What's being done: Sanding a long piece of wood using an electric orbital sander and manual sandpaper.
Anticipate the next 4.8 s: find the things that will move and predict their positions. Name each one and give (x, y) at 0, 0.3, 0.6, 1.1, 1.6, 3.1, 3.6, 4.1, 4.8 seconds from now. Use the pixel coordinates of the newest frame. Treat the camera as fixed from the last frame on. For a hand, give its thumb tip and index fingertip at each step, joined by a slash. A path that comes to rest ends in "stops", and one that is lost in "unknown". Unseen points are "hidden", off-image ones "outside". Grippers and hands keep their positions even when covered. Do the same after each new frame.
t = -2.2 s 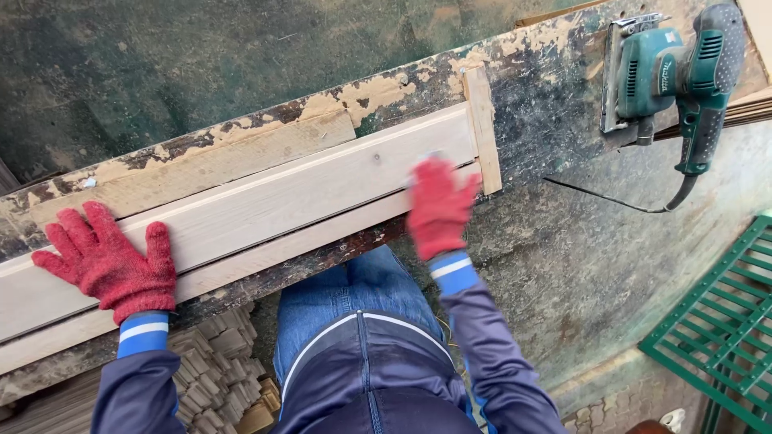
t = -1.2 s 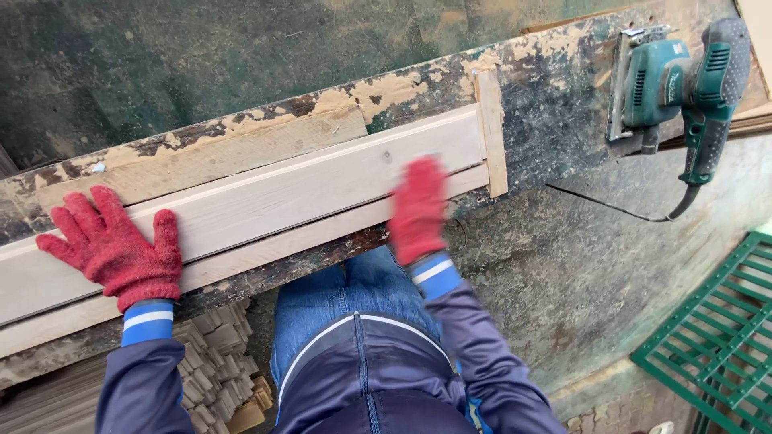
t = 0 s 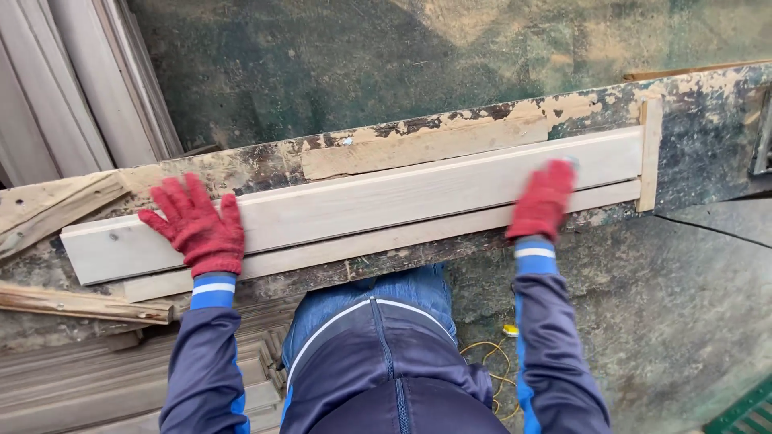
small folded piece of sandpaper: (560, 170) (301, 217) (529, 169) (508, 163) (430, 198) (532, 194) (435, 206) (455, 191) (457, 180)
left hand: (230, 192)/(177, 173) (233, 193)/(183, 170) (236, 192)/(184, 169) (236, 193)/(185, 169) (240, 194)/(188, 172) (347, 198)/(304, 216) (349, 199)/(306, 216) (350, 200)/(306, 215) (352, 197)/(314, 210)
right hand: (530, 181)/(545, 165) (309, 241)/(300, 211) (499, 184)/(511, 165) (486, 184)/(488, 167) (420, 226)/(415, 199) (538, 219)/(514, 202) (459, 233)/(434, 215) (466, 220)/(448, 196) (467, 209)/(454, 183)

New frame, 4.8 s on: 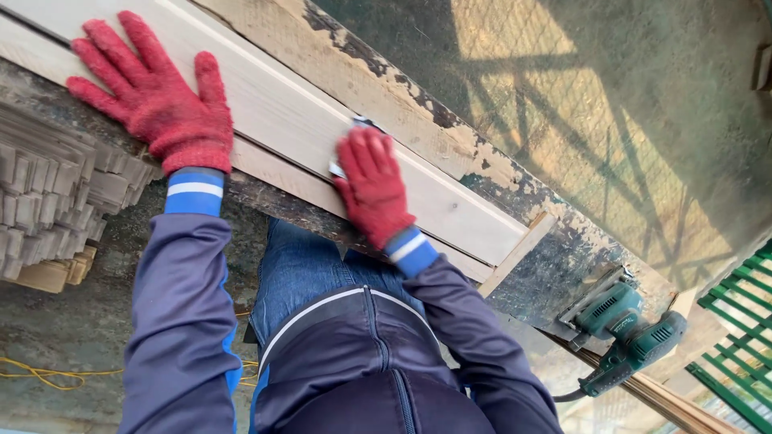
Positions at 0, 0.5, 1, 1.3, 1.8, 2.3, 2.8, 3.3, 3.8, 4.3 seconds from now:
small folded piece of sandpaper: (355, 142) (469, 210) (502, 226) (464, 214) (494, 231) (508, 234) (483, 218) (509, 242) (503, 232) (457, 210)
left hand: (207, 49)/(125, 10) (198, 48)/(128, 16) (187, 47)/(131, 33) (327, 86)/(265, 37) (410, 118)/(368, 61) stops
right hand: (343, 181)/(348, 142) (448, 226)/(462, 202) (474, 239)/(492, 215) (442, 235)/(452, 208) (468, 248)/(479, 224) (484, 251)/(495, 227) (471, 242)/(478, 216) (488, 257)/(498, 233) (480, 248)/(492, 226) (437, 236)/(451, 211)

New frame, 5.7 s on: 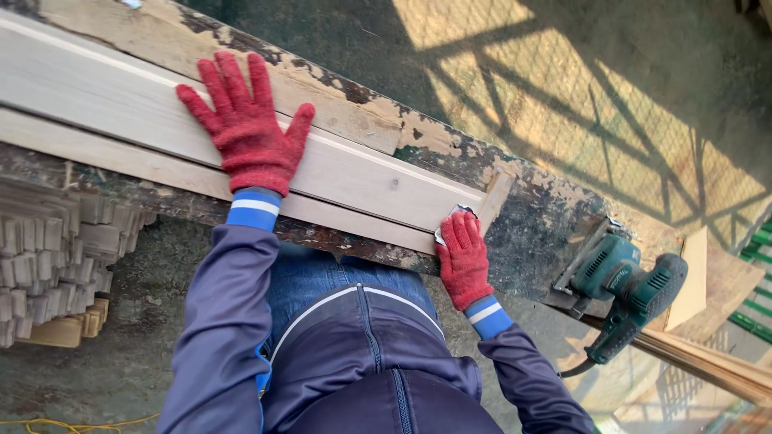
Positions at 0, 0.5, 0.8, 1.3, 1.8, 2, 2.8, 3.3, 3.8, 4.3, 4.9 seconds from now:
small folded piece of sandpaper: (456, 222) (399, 200) (300, 165) outside outside outside outside outside outside outside outside
left hand: (317, 101)/(253, 53) (212, 151)/(149, 119) (24, 200)/outside outside outside outside outside outside outside outside outside
right hand: (434, 242)/(439, 216) (383, 231)/(382, 202) (290, 202)/(284, 171) outside outside outside outside outside outside outside outside

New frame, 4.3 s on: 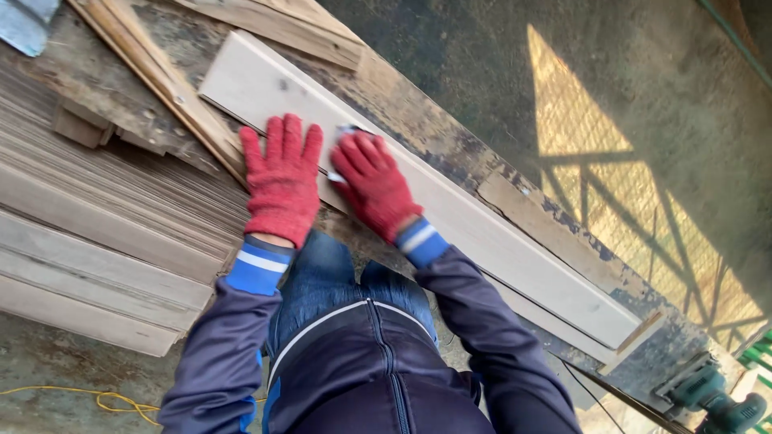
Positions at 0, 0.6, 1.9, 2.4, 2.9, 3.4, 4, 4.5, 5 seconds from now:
small folded piece of sandpaper: (347, 147) (440, 217) (556, 284) (590, 308) (479, 257) (419, 215) (451, 245) (431, 215) (487, 233)
left hand: (318, 171)/(315, 130) (352, 170)/(305, 121) (447, 214)/(420, 164) (448, 210)/(420, 164) (424, 199)/(410, 155) (391, 149)/(386, 91) (391, 147)/(389, 90) (392, 149)/(390, 93) (439, 184)/(462, 154)
right hand: (337, 188)/(339, 156) (424, 243)/(428, 216) (539, 294)/(549, 278) (562, 317)/(572, 297) (462, 277)/(471, 253) (401, 237)/(414, 218) (432, 254)/(446, 238) (418, 234)/(432, 214) (478, 248)/(500, 231)

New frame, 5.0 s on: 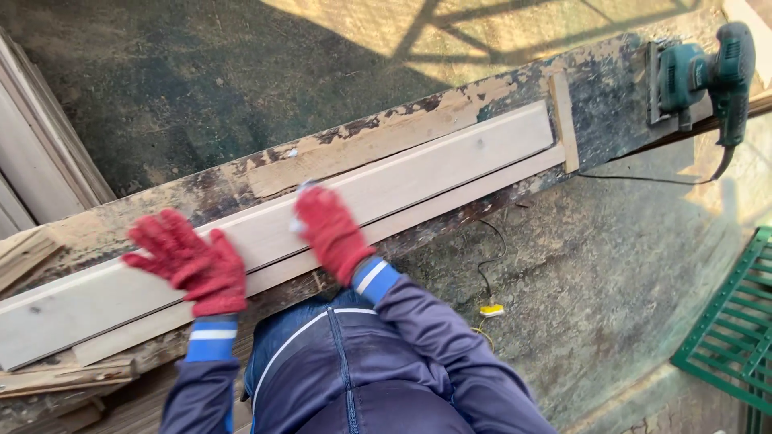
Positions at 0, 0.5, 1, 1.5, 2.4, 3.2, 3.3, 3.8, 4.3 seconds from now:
small folded piece of sandpaper: (306, 205) (478, 133) (530, 143) (482, 163) (435, 183) (522, 143) (466, 163) (474, 170) (464, 178)
left hand: (217, 226)/(164, 209) (294, 196)/(248, 175) stops
right hand: (315, 221)/(312, 192) (456, 160)/(466, 138) (514, 163)/(522, 138) (473, 182)/(471, 173) (438, 197)/(434, 184) (498, 165)/(503, 145) (453, 183)/(451, 171) (470, 185)/(468, 168) (462, 193)/(460, 173)

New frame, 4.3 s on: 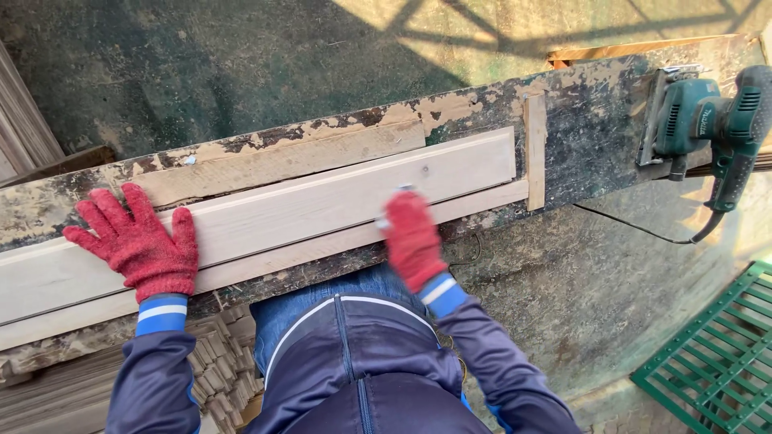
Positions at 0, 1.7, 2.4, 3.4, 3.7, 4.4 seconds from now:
small folded piece of sandpaper: (398, 205) (187, 249) (199, 240) (203, 233) (203, 235) (49, 295)
long pale wooden plank: (186, 239) (214, 213) (181, 245) (229, 224) (237, 221) (125, 287)
left hand: (188, 207)/(129, 180) outside outside unknown
right hand: (394, 221)/(394, 199) (172, 279)/(168, 247) (194, 271)/(185, 244) (190, 261)/(184, 233) (190, 264)/(184, 235) (39, 343)/(34, 300)

